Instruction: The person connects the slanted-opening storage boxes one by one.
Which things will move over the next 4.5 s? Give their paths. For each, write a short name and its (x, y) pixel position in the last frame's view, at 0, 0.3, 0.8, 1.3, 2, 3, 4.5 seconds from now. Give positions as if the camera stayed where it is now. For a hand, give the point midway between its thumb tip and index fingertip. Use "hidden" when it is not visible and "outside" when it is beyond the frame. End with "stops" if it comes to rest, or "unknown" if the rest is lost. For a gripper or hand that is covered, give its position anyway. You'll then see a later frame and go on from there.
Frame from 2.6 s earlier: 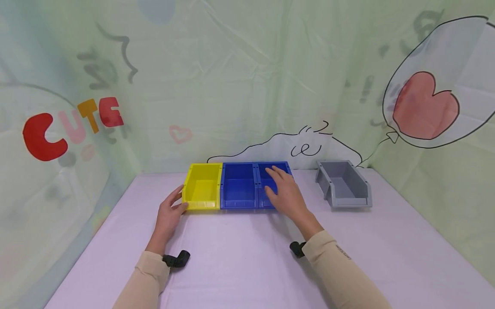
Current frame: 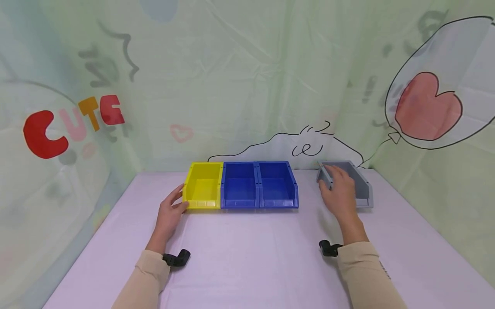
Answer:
gray storage box: (346, 184) (346, 184) (346, 184) (344, 184) (340, 186) (334, 188) (325, 175)
right hand: (335, 174) (344, 175) (371, 180) (376, 185) (376, 191) (367, 191) (359, 180)

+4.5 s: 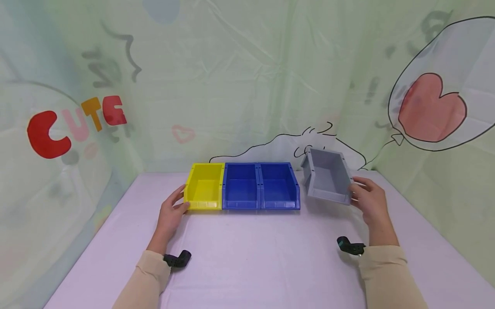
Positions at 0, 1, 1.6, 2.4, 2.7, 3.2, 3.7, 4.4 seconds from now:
right hand: (361, 181) (356, 180) (355, 180) (354, 181) (353, 178) (352, 176) (351, 174) (348, 165)

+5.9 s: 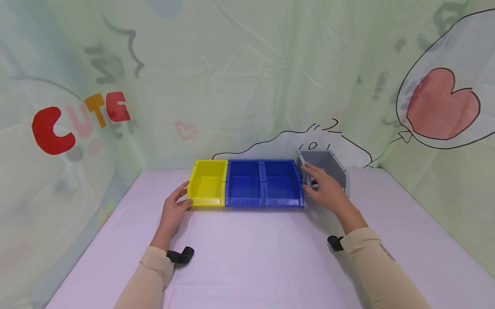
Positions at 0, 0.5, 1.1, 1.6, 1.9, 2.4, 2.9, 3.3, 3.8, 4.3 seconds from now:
gray storage box: (324, 174) (324, 174) (323, 175) (322, 177) (322, 177) (321, 178) (321, 180) stops
right hand: (314, 176) (314, 178) (313, 180) (313, 181) (313, 181) (312, 183) stops

